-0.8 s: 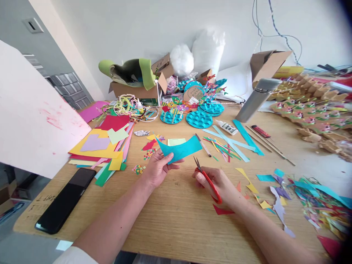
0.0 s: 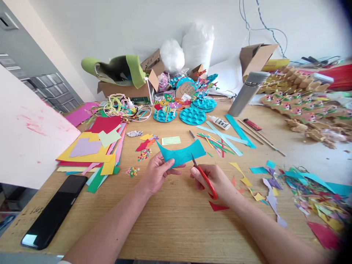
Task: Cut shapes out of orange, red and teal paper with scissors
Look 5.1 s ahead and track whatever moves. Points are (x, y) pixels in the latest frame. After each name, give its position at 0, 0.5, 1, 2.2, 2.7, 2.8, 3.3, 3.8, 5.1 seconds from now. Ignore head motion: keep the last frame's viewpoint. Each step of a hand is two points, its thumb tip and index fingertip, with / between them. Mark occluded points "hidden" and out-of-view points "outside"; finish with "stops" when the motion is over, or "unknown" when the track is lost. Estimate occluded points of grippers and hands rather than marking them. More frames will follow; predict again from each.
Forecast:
red-handled scissors: (202, 175) (201, 175) (202, 176) (214, 167) (201, 182) (213, 185) (204, 158) (204, 160) (199, 167)
large curved teal paper piece: (181, 155) (181, 156) (182, 156) (164, 152) (162, 152) (163, 152) (172, 156) (176, 158) (170, 159)
small square teal paper offcut: hidden hidden hidden (195, 157) (195, 161) (208, 167) (214, 171) (223, 177) (223, 177)
left hand: (177, 160)/(177, 154) (178, 161)/(176, 155) (179, 161)/(176, 155) (168, 155)/(164, 153) (164, 154)/(161, 152) (166, 155)/(163, 152) (174, 160)/(173, 150) (177, 162)/(176, 159) (174, 161)/(172, 160)
right hand: (187, 170)/(196, 184) (187, 170)/(197, 183) (187, 170)/(197, 184) (199, 159)/(205, 174) (201, 178)/(198, 179) (212, 181)/(213, 184) (187, 158)/(194, 155) (189, 159)/(192, 156) (181, 171)/(185, 166)

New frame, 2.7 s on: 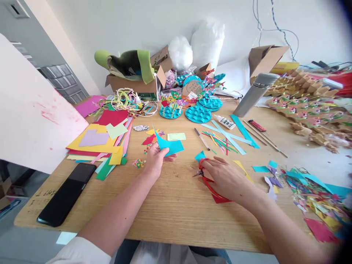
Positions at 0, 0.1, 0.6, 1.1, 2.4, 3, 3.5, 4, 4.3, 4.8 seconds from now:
red-handled scissors: (205, 177) (216, 180) (211, 153) (210, 155) (205, 161) (203, 164) (198, 171) stops
large curved teal paper piece: (170, 146) (171, 146) (180, 149) (183, 152) (178, 152) (177, 146) (179, 150) stops
small square teal paper offcut: (200, 156) (212, 162) (219, 166) (230, 170) stops
left hand: (172, 148)/(168, 146) (173, 149)/(170, 146) (182, 154)/(180, 145) (184, 156)/(182, 153) (182, 154)/(179, 153) (184, 147)/(180, 149) (186, 152)/(183, 155) (188, 155)/(182, 160) stops
right hand: (205, 173)/(202, 173) (216, 176)/(216, 179) (194, 152)/(201, 151) (195, 154)/(198, 152) (188, 164)/(191, 160) (192, 158)/(191, 166) (184, 165)/(192, 179) stops

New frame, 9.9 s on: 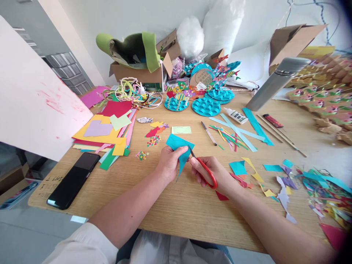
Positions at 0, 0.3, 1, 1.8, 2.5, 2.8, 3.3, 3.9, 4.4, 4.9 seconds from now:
right hand: (185, 161)/(194, 177) (185, 161)/(194, 176) (184, 161)/(194, 176) (185, 161)/(195, 176) (186, 160)/(195, 176) (186, 161)/(195, 176) (186, 161)/(196, 175) (188, 160)/(197, 176) (187, 161)/(198, 176) (191, 156)/(197, 176)

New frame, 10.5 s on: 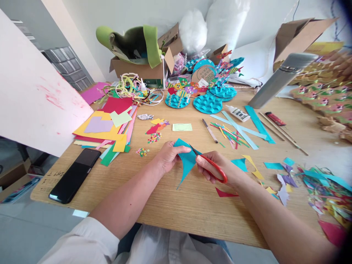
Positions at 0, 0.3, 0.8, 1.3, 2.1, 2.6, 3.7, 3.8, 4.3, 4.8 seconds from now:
red-handled scissors: (209, 162) (209, 162) (208, 162) (207, 161) (209, 162) (209, 162) (212, 161) (214, 159) (213, 152) (207, 159)
large curved teal paper piece: (187, 156) (187, 156) (187, 156) (187, 153) (185, 155) (185, 155) (187, 153) (188, 149) (195, 139) (189, 138)
left hand: (193, 150)/(188, 150) (193, 150)/(188, 150) (193, 150)/(189, 150) (193, 147)/(188, 148) (193, 150)/(188, 150) (192, 151)/(188, 150) (189, 146)/(192, 149) (186, 141)/(194, 150) (198, 156)/(201, 150) (193, 142)/(195, 145)
right hand: (191, 160)/(202, 174) (191, 159)/(201, 174) (190, 160)/(202, 174) (189, 159)/(199, 171) (190, 162)/(200, 174) (190, 162)/(200, 174) (194, 158)/(204, 173) (198, 151)/(204, 170) (208, 139)/(203, 161) (191, 152)/(198, 167)

